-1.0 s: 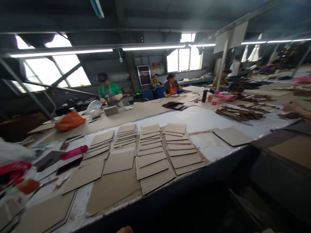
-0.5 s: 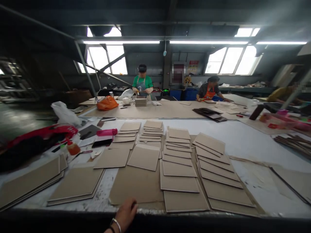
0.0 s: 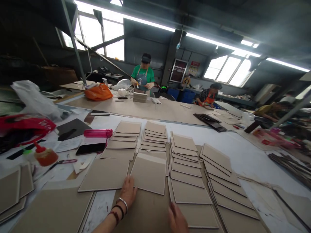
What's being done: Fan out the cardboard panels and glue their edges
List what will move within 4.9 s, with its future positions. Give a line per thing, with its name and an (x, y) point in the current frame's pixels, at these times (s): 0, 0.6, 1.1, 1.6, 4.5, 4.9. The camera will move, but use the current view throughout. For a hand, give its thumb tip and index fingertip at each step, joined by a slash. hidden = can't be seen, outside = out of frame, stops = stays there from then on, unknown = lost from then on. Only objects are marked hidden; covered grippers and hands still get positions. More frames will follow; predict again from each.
grey cardboard panel: (149, 173) (148, 174) (149, 192) (149, 199) (151, 192) (151, 192)
grey cardboard panel: hidden (154, 153) (154, 153) (154, 158) (145, 190) (145, 190)
stack of grey cardboard panels: (154, 141) (154, 141) (154, 141) (154, 141) (154, 148) (153, 152)
left hand: (134, 186)/(132, 177) (136, 180)/(134, 173) (131, 201)/(126, 195) (132, 200)/(128, 190) (142, 147)/(139, 148) (139, 155)/(136, 155)
right hand: (170, 206)/(168, 201) (163, 186)/(164, 184) (167, 201)/(166, 205) (164, 169)/(165, 167) unknown

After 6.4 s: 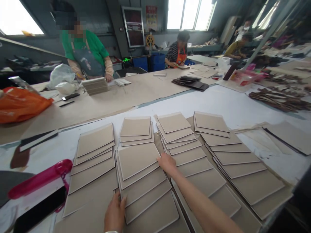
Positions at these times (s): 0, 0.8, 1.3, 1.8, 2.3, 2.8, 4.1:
stack of grey cardboard panels: (139, 164) (137, 157) (139, 152) (138, 152) (138, 149) stops
small stack of grey cardboard panels: (136, 128) (136, 128) (134, 126) (131, 128) (130, 128) (130, 128) (128, 126)
left hand: (123, 194)/(120, 192) (121, 170)/(118, 170) (136, 149)/(132, 143) (136, 149)/(134, 143) (135, 148)/(131, 144) (134, 148)/(128, 144) unknown
right hand: (158, 158)/(160, 158) (155, 153)/(158, 154) (147, 129)/(152, 131) (145, 128)/(147, 129) (146, 132)/(145, 127) (144, 133)/(144, 129) (142, 139)/(144, 135)

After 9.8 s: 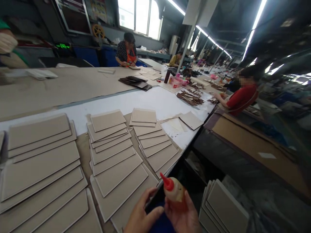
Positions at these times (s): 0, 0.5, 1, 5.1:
glue bottle with red nozzle: (175, 192) (185, 150) (183, 147) hidden
left hand: (160, 209)/(157, 191) (159, 172)/(159, 161) (159, 168)/(159, 158) (148, 130)/(147, 127)
right hand: (183, 193)/(173, 188) (190, 147)/(186, 147) (187, 144)/(184, 145) unknown

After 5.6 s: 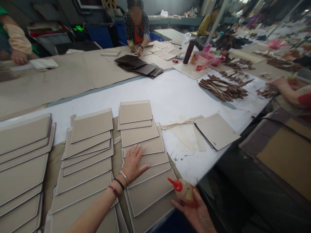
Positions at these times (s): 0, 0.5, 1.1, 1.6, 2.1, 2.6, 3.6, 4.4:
glue bottle with red nozzle: (185, 192) (185, 192) (185, 193) (185, 193) (187, 197) outside outside outside
left hand: (147, 161)/(143, 146) (151, 164)/(149, 149) (152, 178)/(151, 158) (151, 175)/(151, 157) (148, 224)/(148, 209) outside/(161, 223) outside outside
right hand: (193, 189)/(188, 184) (192, 190)/(185, 184) (193, 191)/(185, 185) (193, 191)/(185, 185) (192, 196)/(187, 190) outside/(172, 206) outside/(175, 230) outside/(172, 225)

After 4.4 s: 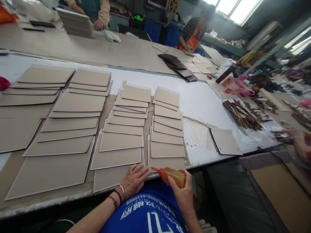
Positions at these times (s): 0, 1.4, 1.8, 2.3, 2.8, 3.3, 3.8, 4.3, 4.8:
glue bottle with red nozzle: (173, 177) (187, 179) (200, 180) (191, 181) (177, 166) (181, 163) (196, 166) (195, 166) hidden
left hand: (143, 179)/(151, 173) (142, 178)/(152, 173) (143, 178)/(152, 173) (143, 178)/(152, 173) (146, 173)/(153, 167) (149, 165)/(154, 159) stops
right hand: (171, 178)/(181, 171) (185, 178)/(195, 174) (199, 179)/(209, 178) (191, 179)/(199, 177) (178, 164)/(185, 162) (180, 162)/(188, 159) (195, 164)/(204, 164) (195, 164)/(204, 164) unknown

